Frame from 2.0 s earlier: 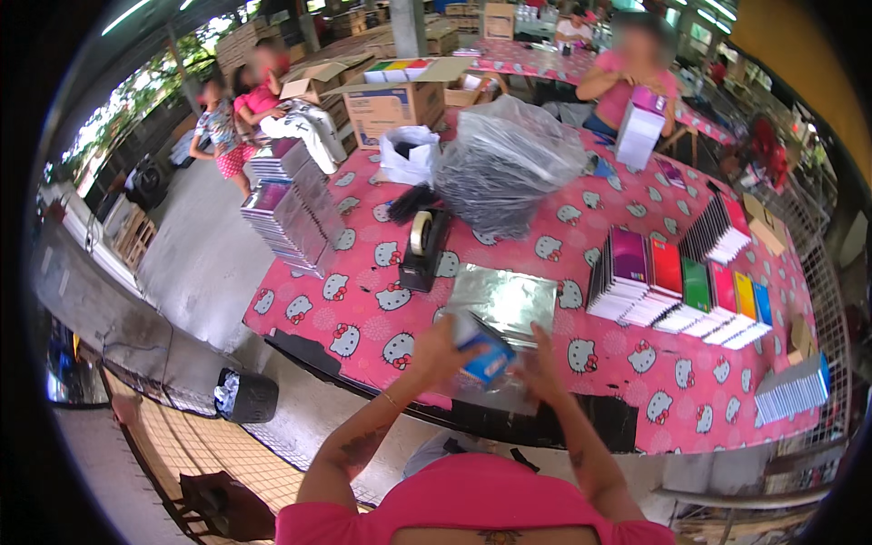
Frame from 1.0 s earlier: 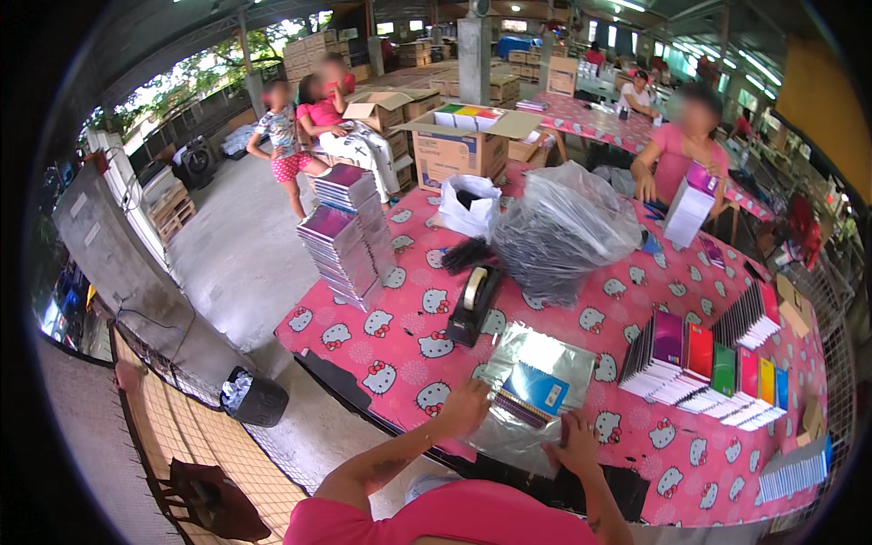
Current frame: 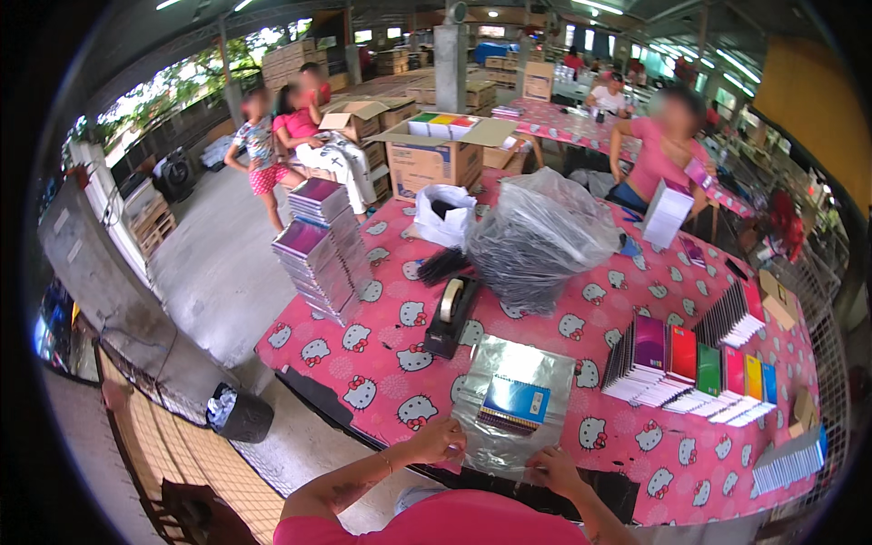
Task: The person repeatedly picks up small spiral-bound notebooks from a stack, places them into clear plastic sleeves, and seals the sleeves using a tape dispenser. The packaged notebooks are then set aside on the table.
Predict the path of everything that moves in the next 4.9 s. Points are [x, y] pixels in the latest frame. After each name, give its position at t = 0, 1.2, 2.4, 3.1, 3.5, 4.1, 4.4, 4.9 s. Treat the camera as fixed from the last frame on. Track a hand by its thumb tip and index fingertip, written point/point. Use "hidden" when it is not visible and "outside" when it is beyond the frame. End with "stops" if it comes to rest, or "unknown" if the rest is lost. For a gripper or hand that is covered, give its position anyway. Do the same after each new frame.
left hand: [463, 445]/[462, 436] [471, 386]/[474, 389] [515, 404]/[520, 394] [517, 412]/[520, 397] [517, 423]/[518, 394] [434, 341]/[436, 345] [426, 348]/[422, 348] [508, 405]/[487, 400]
right hand: [537, 464]/[534, 457] [494, 436]/[505, 413] [492, 433]/[502, 412] [516, 426]/[528, 399] [522, 423]/[527, 402] [524, 426]/[528, 409] [523, 426]/[528, 409] [512, 426]/[522, 405]

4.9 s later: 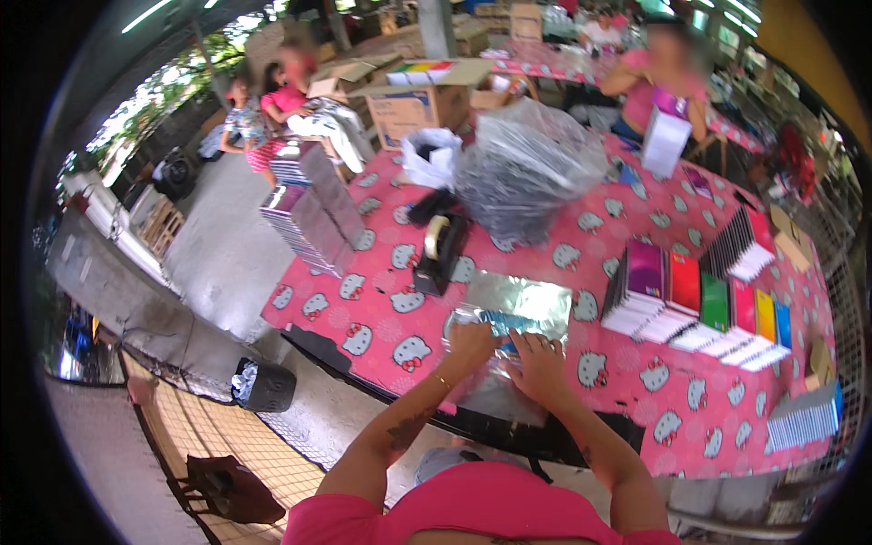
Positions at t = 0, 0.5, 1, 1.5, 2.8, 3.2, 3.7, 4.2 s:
left hand: [504, 340]/[483, 336] [497, 341]/[502, 319] [431, 265]/[430, 266] [422, 276]/[424, 279] [498, 319]/[507, 311] [523, 318]/[531, 313] [532, 317]/[525, 276] [523, 313]/[520, 285]
right hand: [507, 362]/[517, 339] [559, 279]/[541, 298] [513, 343]/[517, 323] [495, 339]/[501, 316] [498, 344]/[503, 320] [530, 358]/[528, 334] [528, 355]/[521, 334] [537, 323]/[532, 302]

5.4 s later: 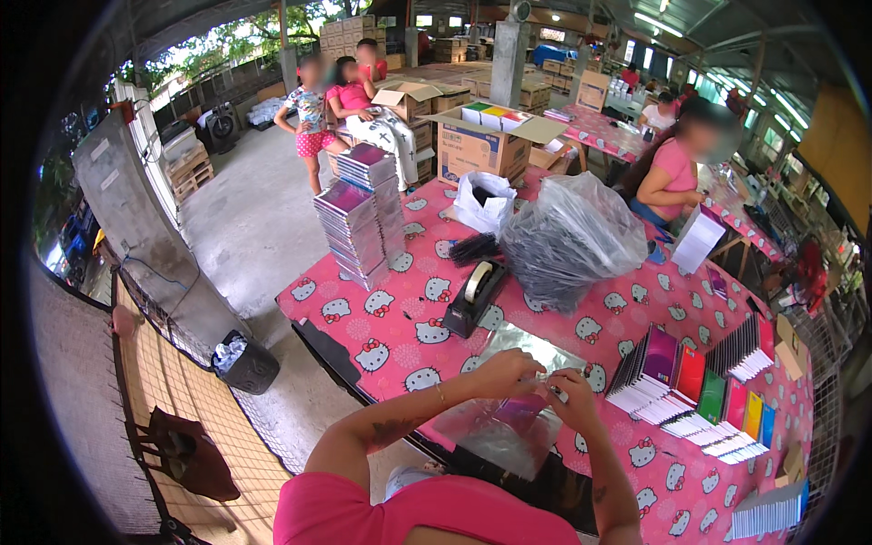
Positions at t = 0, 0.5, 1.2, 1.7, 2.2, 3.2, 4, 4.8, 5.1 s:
bundle of small spiral notebooks: [529, 396] [531, 390] [528, 393] [525, 390] [533, 392] [526, 391] [534, 394] [521, 414] [517, 410]
clear plastic sleeve: [527, 395] [528, 388] [523, 390] [524, 386] [533, 392] [526, 391] [534, 394] [517, 413] [514, 407]
left hand: [534, 387]/[538, 374] [542, 370]/[535, 352] [436, 314]/[434, 313] [534, 360]/[530, 362] [550, 404]/[551, 359] [547, 401]/[540, 370] [558, 405]/[548, 373] [462, 316]/[455, 307] [461, 311]/[459, 310]
right hand: [546, 394]/[548, 383] [547, 381]/[554, 364] [545, 378]/[551, 363] [541, 376]/[551, 359] [570, 392]/[570, 387] [502, 409]/[488, 409] [510, 503]/[504, 503] [526, 415]/[539, 398] [507, 412]/[524, 387]

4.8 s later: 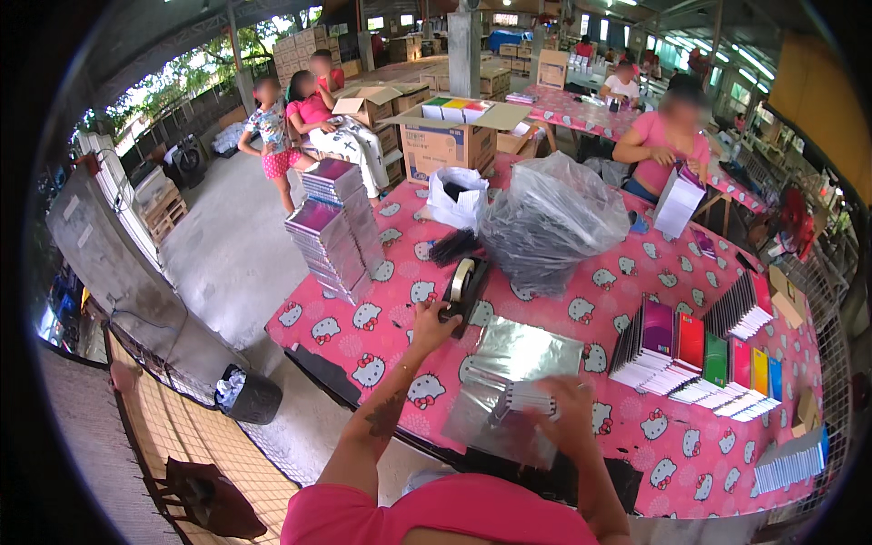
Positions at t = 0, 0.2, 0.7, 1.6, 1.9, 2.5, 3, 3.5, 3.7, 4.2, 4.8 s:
left hand: [452, 312]/[444, 304] [451, 307]/[448, 306] [486, 372]/[495, 366] [543, 380]/[553, 339] [525, 382]/[529, 364] [518, 407]/[529, 387] [530, 382]/[524, 357] [450, 308]/[450, 308] [440, 315]/[436, 315] [439, 319]/[439, 322] [527, 370]/[526, 362]
right hand: [531, 405]/[542, 386] [512, 404]/[525, 377] [506, 406]/[520, 387] [528, 420]/[528, 395] [540, 387]/[539, 375] [535, 411]/[535, 384] [538, 394]/[544, 374] [541, 389]/[545, 375] [539, 389]/[543, 373] [537, 389]/[545, 370] [535, 385]/[545, 365]

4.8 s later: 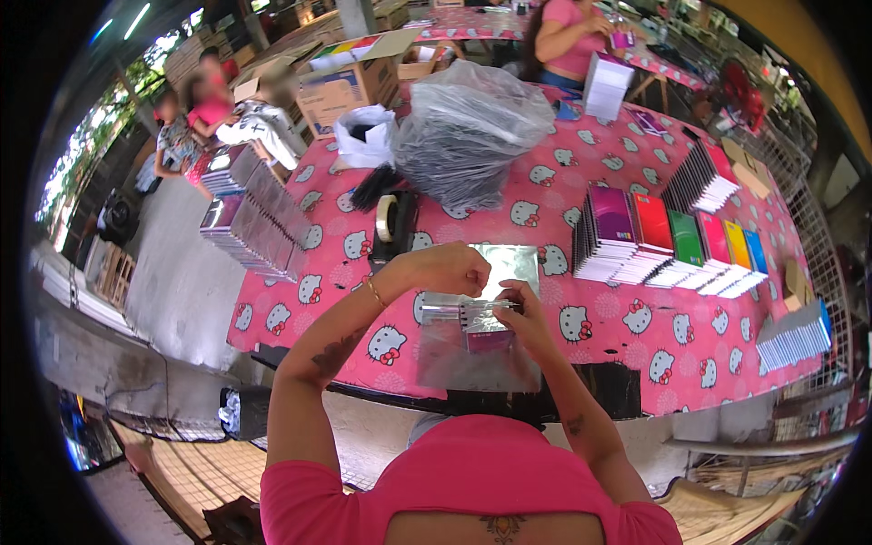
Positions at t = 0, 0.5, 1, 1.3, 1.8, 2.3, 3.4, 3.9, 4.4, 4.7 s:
bundle of small spiral notebooks: [488, 324] [484, 320] [332, 235] [215, 204] [216, 188] stops
clear plastic sleeve: [481, 322] [484, 319] [332, 235] [215, 204] [216, 188] stops
left hand: [479, 298]/[476, 289] [478, 289]/[485, 289] [331, 274]/[296, 245] [205, 205]/[198, 234] [533, 318]/[536, 283] [711, 271]/[719, 253] [683, 269]/[684, 256] [696, 314]/[687, 299] [711, 275]/[720, 263] [656, 373]/[672, 363]
right hand: [495, 310]/[500, 285] [499, 313]/[511, 285] [486, 326]/[495, 282] [483, 337]/[486, 319] [629, 321]/[647, 305] [747, 285]/[756, 264] [701, 311]/[706, 295] [701, 321]/[707, 303] [706, 341]/[710, 332] [712, 333]/[720, 320]

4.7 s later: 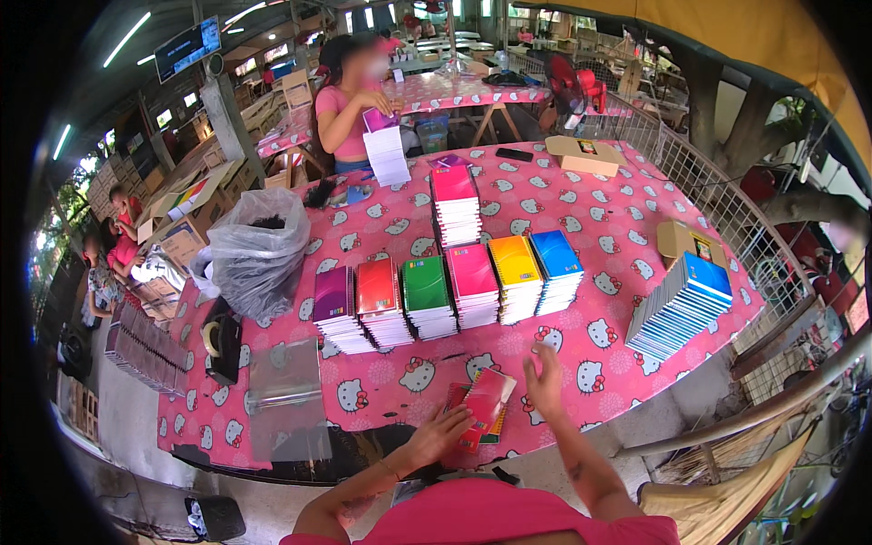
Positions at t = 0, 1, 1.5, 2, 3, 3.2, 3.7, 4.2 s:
bundle of small spiral notebooks: [480, 410] [485, 407] [483, 407] [491, 403] [321, 438] [292, 429] stops
left hand: [455, 424]/[469, 410] [456, 416]/[471, 398] [341, 307]/[346, 290] [477, 422]/[474, 395] [317, 460]/[303, 426] [300, 448]/[286, 413] [309, 449]/[291, 412] [295, 452]/[268, 405]
right hand: [525, 363]/[528, 346] [521, 400]/[530, 386] [506, 403]/[519, 390] [511, 400]/[516, 390] [345, 420]/[345, 403] [311, 439]/[312, 397] [295, 450]/[312, 405] [306, 454]/[317, 417]

